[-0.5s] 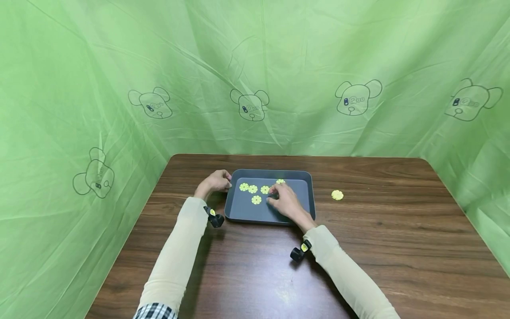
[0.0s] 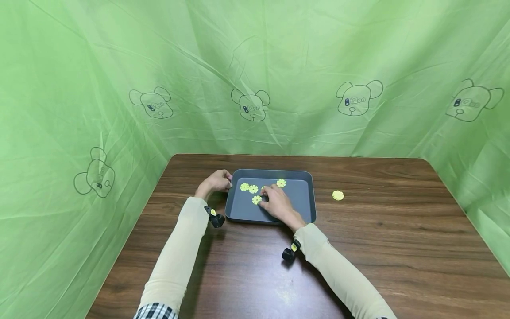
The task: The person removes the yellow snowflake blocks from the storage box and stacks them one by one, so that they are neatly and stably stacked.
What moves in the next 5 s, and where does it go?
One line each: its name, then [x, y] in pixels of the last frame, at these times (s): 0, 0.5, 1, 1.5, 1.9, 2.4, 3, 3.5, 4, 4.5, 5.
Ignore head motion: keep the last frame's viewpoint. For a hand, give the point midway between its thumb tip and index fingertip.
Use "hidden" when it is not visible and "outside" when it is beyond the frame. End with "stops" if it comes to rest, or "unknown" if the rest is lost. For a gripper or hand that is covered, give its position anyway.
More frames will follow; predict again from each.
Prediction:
yellow snowflake block: [257, 200] [258, 201] [261, 204] [269, 199] [281, 194] [298, 188] [318, 186] [331, 186] [340, 192] stops
right hand: [258, 200] [257, 201] [264, 202] [272, 199] [285, 193] [302, 188] [323, 186] [338, 186] [347, 193] stops

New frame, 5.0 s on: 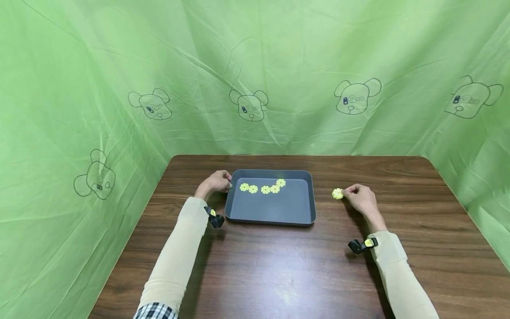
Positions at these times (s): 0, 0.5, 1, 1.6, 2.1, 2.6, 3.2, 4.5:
yellow snowflake block: [280, 183] [280, 183] [280, 183] [280, 183] [280, 183] [280, 183] [283, 187] [297, 184]
right hand: [346, 193] [350, 188] [338, 179] [301, 178] [281, 182] [281, 183] [284, 188] [301, 182]

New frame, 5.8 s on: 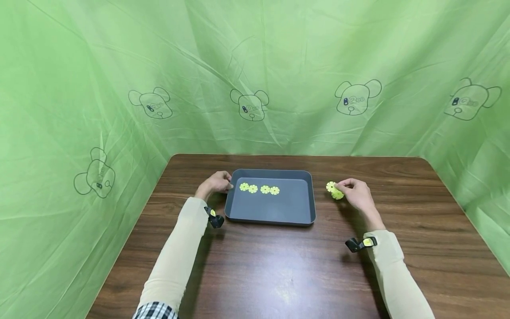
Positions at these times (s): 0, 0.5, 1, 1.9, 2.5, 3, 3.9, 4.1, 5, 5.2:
right hand: [338, 186] [346, 192] [346, 192] [347, 191] [347, 184] [328, 178] [287, 181] [283, 183] [274, 191] [277, 194]

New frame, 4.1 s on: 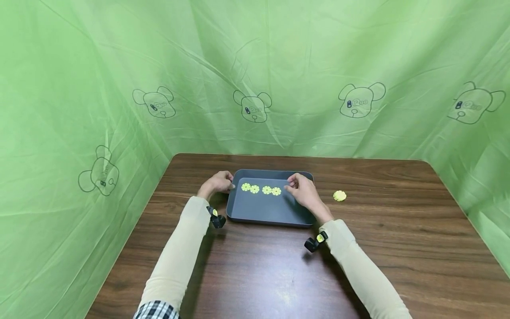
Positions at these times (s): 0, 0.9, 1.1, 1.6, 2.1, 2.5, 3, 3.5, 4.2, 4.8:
yellow snowflake block: [277, 191] [276, 193] [279, 195] [278, 196] [287, 189] [295, 187] [307, 186] [320, 186] [338, 190] [342, 195]
right hand: [286, 185] [276, 193] [279, 196] [282, 194] [291, 188] [300, 186] [313, 184] [327, 185] [346, 189] [349, 195]

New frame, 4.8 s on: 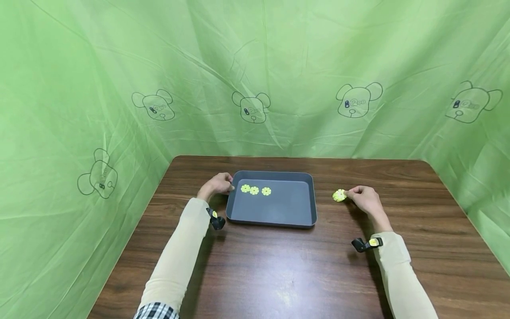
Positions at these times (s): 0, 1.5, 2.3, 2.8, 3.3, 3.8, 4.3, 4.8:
right hand: [348, 194] [326, 182] [288, 183] [273, 188] [266, 190] [267, 193] [274, 194] [278, 191]

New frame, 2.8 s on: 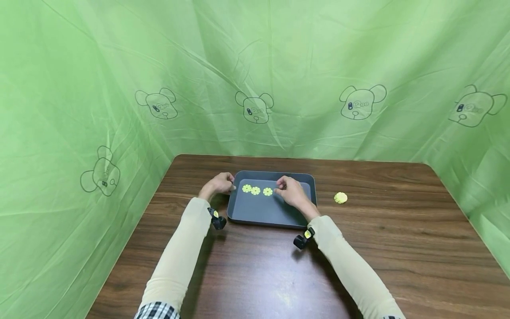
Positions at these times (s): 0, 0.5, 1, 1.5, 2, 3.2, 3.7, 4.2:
yellow snowflake block: [268, 191] [268, 191] [269, 193] [272, 196] [276, 192] [311, 187] [330, 187] [343, 194]
right hand: [275, 188] [267, 190] [268, 193] [275, 195] [280, 192] [318, 187] [337, 188] [350, 194]

